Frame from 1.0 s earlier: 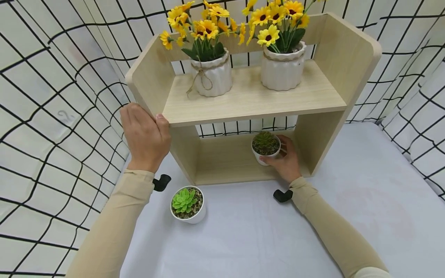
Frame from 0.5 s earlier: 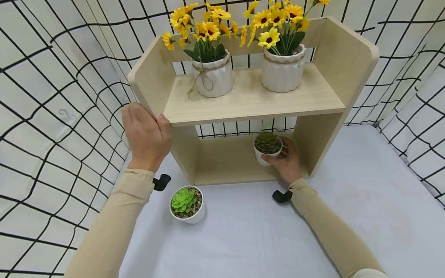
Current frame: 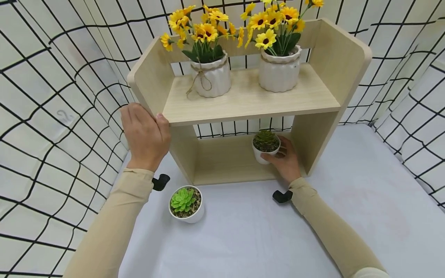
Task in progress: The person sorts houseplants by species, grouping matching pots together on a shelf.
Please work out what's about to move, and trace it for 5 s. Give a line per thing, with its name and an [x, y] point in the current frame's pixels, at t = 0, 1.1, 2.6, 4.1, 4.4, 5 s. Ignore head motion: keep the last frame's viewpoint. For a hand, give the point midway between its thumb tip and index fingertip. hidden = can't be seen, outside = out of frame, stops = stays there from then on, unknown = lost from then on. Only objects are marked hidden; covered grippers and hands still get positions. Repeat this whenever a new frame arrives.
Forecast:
bright green succulent in white pot: [186, 204] [186, 204] [185, 202] [192, 199] [201, 193] [213, 175]
right hand: [262, 145] [243, 169] [184, 203] [189, 200] [197, 194] [209, 177]

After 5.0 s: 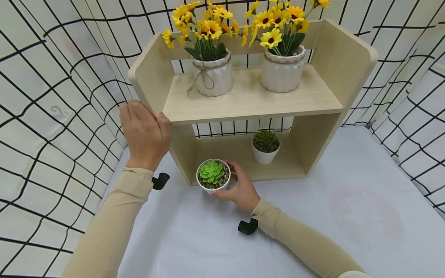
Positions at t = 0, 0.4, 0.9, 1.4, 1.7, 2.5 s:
bright green succulent in white pot: [213, 175] [220, 164] [226, 159] [226, 156] [226, 153] [226, 149]
right hand: [209, 177] [215, 164] [220, 158] [220, 155] [221, 153] [221, 149]

